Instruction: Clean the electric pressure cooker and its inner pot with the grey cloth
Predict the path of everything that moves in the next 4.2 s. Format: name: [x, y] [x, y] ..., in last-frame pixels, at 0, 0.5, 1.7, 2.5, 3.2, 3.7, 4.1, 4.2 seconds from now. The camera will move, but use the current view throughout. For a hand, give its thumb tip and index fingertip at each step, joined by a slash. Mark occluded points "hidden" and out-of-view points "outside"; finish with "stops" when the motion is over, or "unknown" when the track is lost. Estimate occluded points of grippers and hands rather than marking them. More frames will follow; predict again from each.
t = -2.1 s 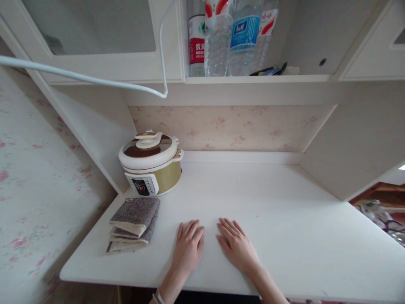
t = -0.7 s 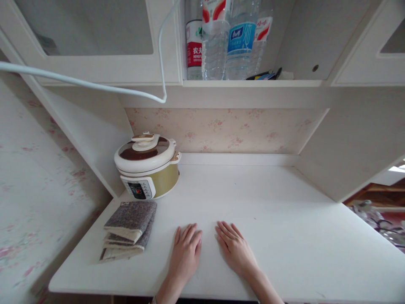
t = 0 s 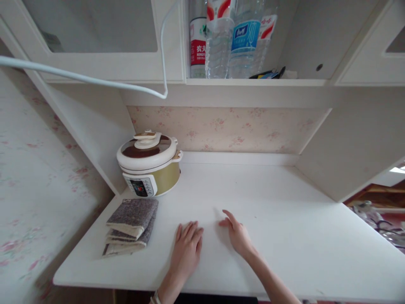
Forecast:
gold and white pressure cooker body: [152, 177] [152, 177] [187, 176] [211, 176] stops
white and brown cooker lid: [147, 149] [147, 149] [184, 150] [211, 150] [210, 151] [209, 150] [210, 146] [210, 146]
right hand: [227, 220]/[220, 211] [180, 153]/[184, 154] [212, 150]/[211, 157] [239, 147]/[241, 151] [197, 134]/[207, 133] [200, 136]/[205, 135] [198, 131]/[205, 131] [197, 131]/[204, 130]

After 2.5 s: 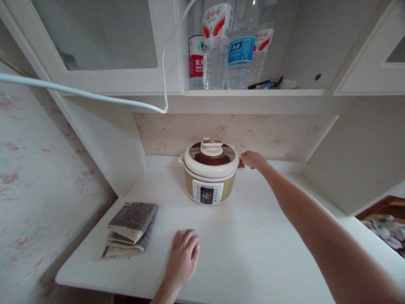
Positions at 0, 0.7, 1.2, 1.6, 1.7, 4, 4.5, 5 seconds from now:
white and brown cooker lid: [211, 156] [210, 158] [209, 157] [210, 153] [210, 153] hidden [270, 193] [259, 182]
left hand: [195, 246]/[201, 240] [194, 244]/[199, 240] [194, 243]/[200, 239] [194, 241]/[199, 238] [194, 240]/[199, 237] [196, 242]/[200, 239] [195, 243]/[201, 241] [189, 190]/[190, 191]
right hand: [239, 154]/[241, 158] [197, 141]/[207, 140] [200, 142]/[205, 141] [198, 138]/[205, 138] [197, 138]/[204, 137] unknown

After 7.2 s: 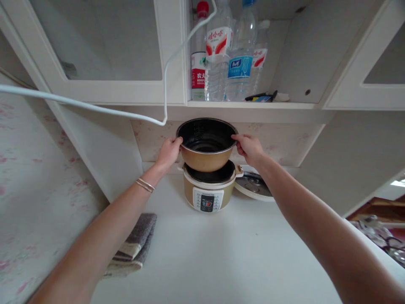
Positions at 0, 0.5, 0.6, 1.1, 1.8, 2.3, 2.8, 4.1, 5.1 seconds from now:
black and gold inner pot: [206, 144] [177, 185] [175, 189] [173, 232] [170, 233] [170, 234] [170, 234] [170, 234] [161, 220]
grey cloth: [135, 244] [135, 244] [135, 244] [135, 244] [135, 244] [119, 247] hidden [186, 211] [171, 202]
right hand: [232, 137]/[238, 141] [210, 174]/[220, 185] [208, 182]/[219, 194] [203, 226]/[212, 238] [194, 237]/[201, 250] [204, 235]/[201, 253] [215, 250]/[211, 264] [182, 204]/[185, 195] [170, 214]/[171, 218]

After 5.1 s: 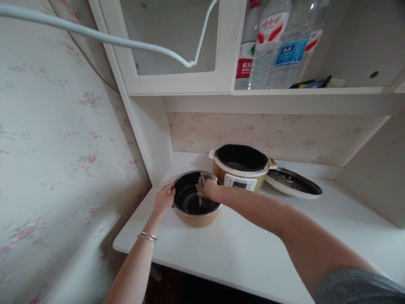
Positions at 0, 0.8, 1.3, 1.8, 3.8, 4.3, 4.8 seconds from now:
grey cloth: [204, 185] [208, 204] hidden hidden [187, 201] hidden hidden
right hand: [203, 195]/[204, 199] [198, 207]/[197, 207] unknown

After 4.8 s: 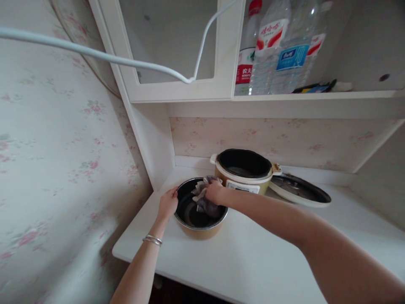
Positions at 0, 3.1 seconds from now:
left hand: [176, 192]/[179, 187] [184, 205]/[186, 203]

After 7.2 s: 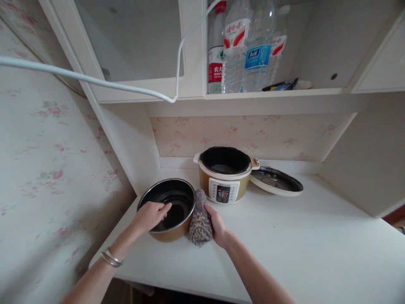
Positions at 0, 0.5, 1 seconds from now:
left hand: [173, 205]/[166, 220] [192, 209]/[195, 207] [156, 214]/[150, 226]
right hand: [205, 203]/[196, 208] [202, 204]/[201, 200] [203, 203]/[201, 201]

